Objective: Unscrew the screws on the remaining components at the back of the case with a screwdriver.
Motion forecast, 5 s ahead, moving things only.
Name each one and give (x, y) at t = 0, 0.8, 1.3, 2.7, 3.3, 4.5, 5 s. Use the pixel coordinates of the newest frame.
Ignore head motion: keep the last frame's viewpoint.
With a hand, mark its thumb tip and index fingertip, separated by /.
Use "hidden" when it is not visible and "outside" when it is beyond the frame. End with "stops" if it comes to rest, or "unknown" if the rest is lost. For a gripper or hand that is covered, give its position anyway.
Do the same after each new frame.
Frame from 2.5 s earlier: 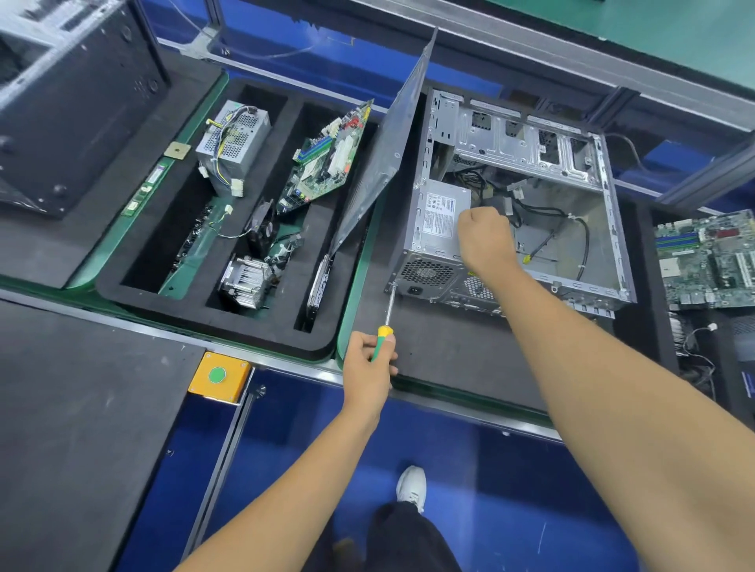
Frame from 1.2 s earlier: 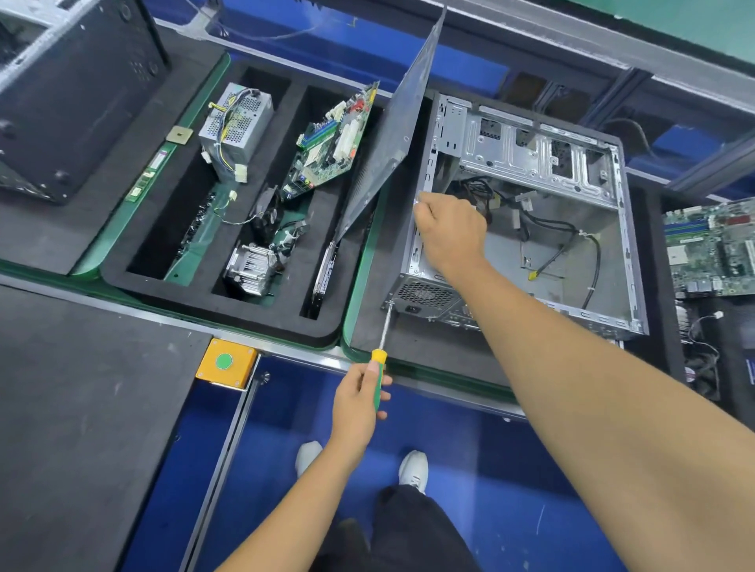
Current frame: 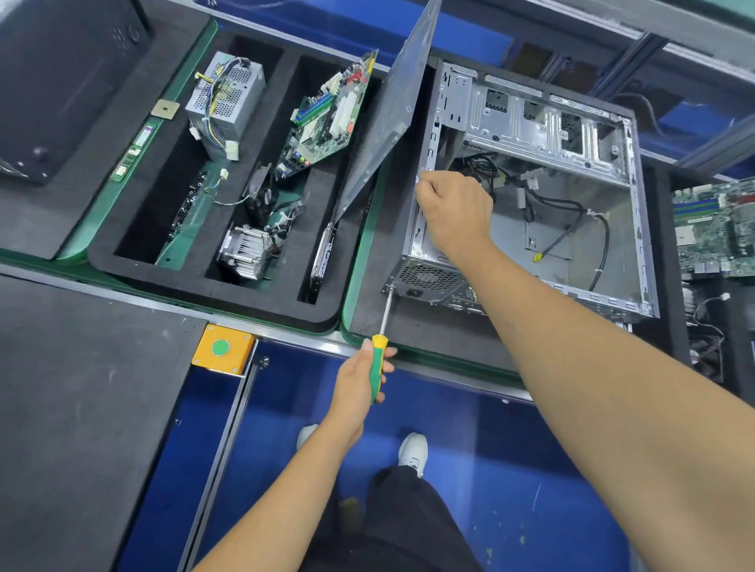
left hand: (368, 342)/(395, 352) (384, 344)/(380, 355) (380, 341)/(383, 352) (376, 350)/(383, 362) (372, 350)/(388, 353) (369, 349)/(376, 350) (365, 355)/(373, 357)

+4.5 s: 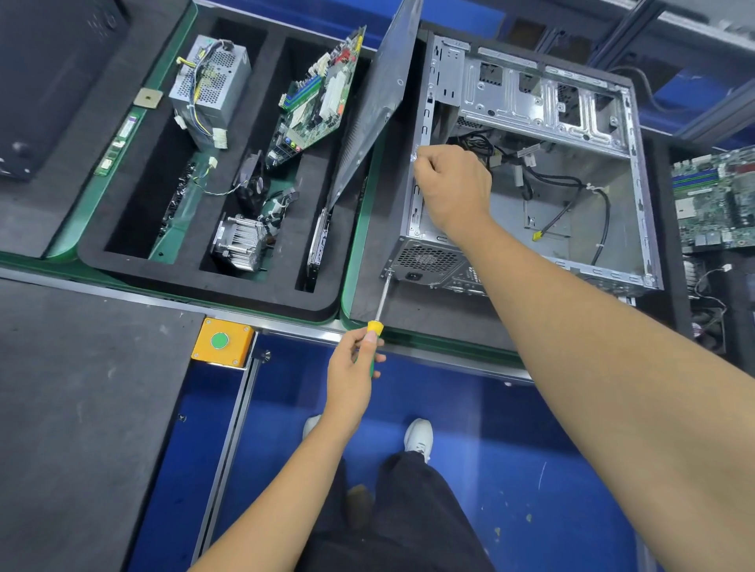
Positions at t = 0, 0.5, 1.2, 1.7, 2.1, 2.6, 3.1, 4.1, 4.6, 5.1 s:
yellow and green screwdriver: (375, 328) (373, 335) (363, 319) (363, 299) (343, 276) (494, 135) (424, 207) (413, 337) stops
left hand: (370, 335)/(377, 336) (366, 341)/(374, 343) (377, 325)/(365, 329) (374, 304)/(356, 309) (363, 281)/(341, 285) (504, 156)/(473, 141) (447, 209)/(421, 219) (418, 344)/(416, 324) stops
right hand: (431, 166)/(439, 182) (432, 167)/(440, 182) (431, 167)/(440, 182) (433, 167)/(440, 182) (447, 143)/(446, 167) (453, 163)/(441, 156) (479, 149)/(482, 161) (434, 186)/(445, 199) stops

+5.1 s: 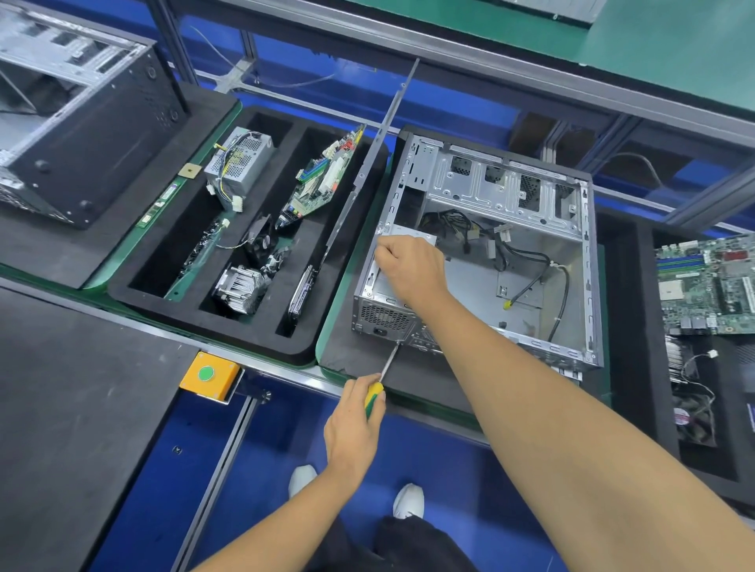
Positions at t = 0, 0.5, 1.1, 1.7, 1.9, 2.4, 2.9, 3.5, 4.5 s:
yellow and green screwdriver: (376, 388) (380, 388) (386, 392) (382, 389) (386, 390) stops
left hand: (379, 393)/(380, 378) (381, 393)/(383, 377) (384, 386)/(384, 394) (390, 390)/(378, 405) (397, 390)/(386, 407) (384, 387)/(398, 401) (385, 386)/(405, 401) (394, 397)/(387, 409) (403, 401)/(382, 402)

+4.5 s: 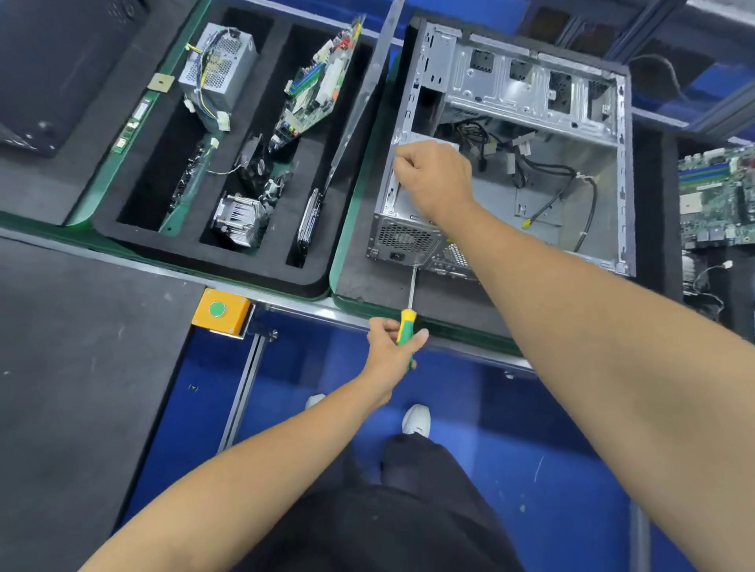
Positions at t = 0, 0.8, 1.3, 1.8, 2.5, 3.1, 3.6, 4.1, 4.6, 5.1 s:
left hand: (422, 325)/(401, 328) (401, 324)/(386, 332) (386, 316)/(398, 332) (403, 325)/(393, 335) (414, 328)/(395, 327) (425, 321)/(404, 327) (403, 315)/(413, 328) (419, 322)/(401, 332) (409, 316)/(406, 325) (408, 318)/(422, 328)
right hand: (412, 165)/(421, 179) (424, 172)/(432, 191) (458, 201)/(468, 221) (459, 204)/(464, 220) (461, 160)/(463, 164) (453, 163)/(463, 166) stops

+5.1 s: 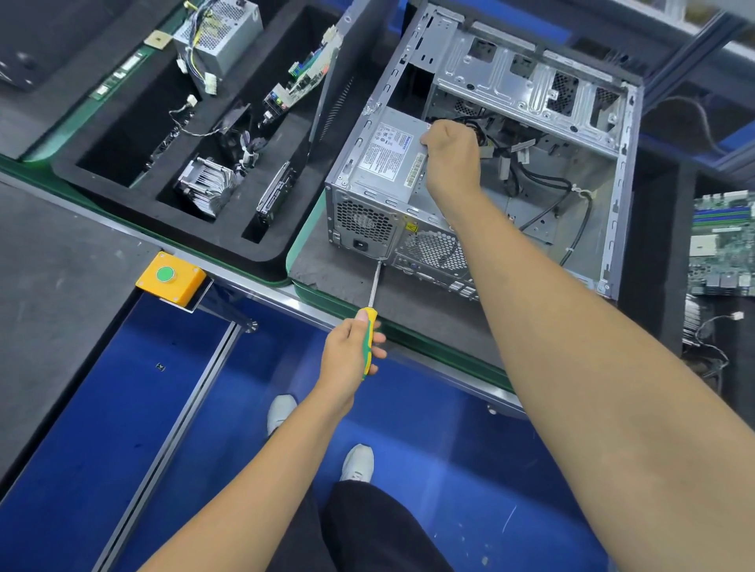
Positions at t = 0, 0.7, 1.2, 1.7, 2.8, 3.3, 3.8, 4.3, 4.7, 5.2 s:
yellow and green screwdriver: (369, 315) (369, 315) (362, 312) (363, 314) (346, 296) (402, 177) (404, 175) (421, 161) (609, 192) (705, 222)
left hand: (364, 313)/(378, 327) (361, 310)/(375, 326) (361, 311)/(363, 330) (370, 312)/(362, 325) (337, 291)/(349, 298) (395, 179)/(397, 193) (403, 176)/(396, 189) (420, 201)/(418, 177) (587, 222)/(585, 200) (649, 277)/(665, 231)
right hand: (432, 147)/(435, 150) (432, 149)/(438, 150) (433, 146)/(433, 150) (431, 147)/(436, 148) (454, 137)/(432, 150) (466, 139)/(447, 129) (480, 135)/(485, 156) (531, 175)/(542, 189) (639, 192)/(664, 208) (689, 282)/(719, 294)

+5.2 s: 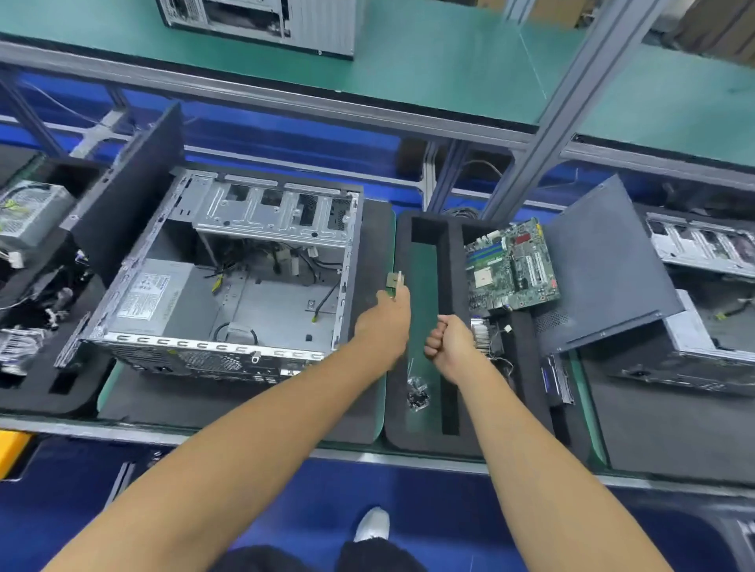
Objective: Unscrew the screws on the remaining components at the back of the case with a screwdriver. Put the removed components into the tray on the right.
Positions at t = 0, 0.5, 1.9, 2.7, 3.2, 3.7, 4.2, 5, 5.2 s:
yellow and green screwdriver: (399, 287) (381, 304) (360, 332) hidden hidden hidden hidden hidden hidden
silver power supply with white label: (159, 302) (159, 302) (159, 302) (164, 310) (175, 303) (179, 307) (198, 309) (175, 290) (181, 284)
left hand: (395, 331)/(396, 293) (371, 334)/(377, 319) (366, 284)/(369, 267) (202, 271)/(197, 275) (206, 254)/(215, 254) (214, 267)/(202, 251) (236, 272)/(228, 254) (209, 265)/(190, 239) (204, 243)/(186, 220)
right hand: (435, 323)/(446, 329) (432, 397)/(427, 390) (387, 272)/(388, 274) (211, 348)/(219, 357) (221, 358)/(221, 359) (219, 358)/(218, 362) (221, 356)/(218, 353) (206, 338)/(222, 319) (207, 330)/(218, 296)

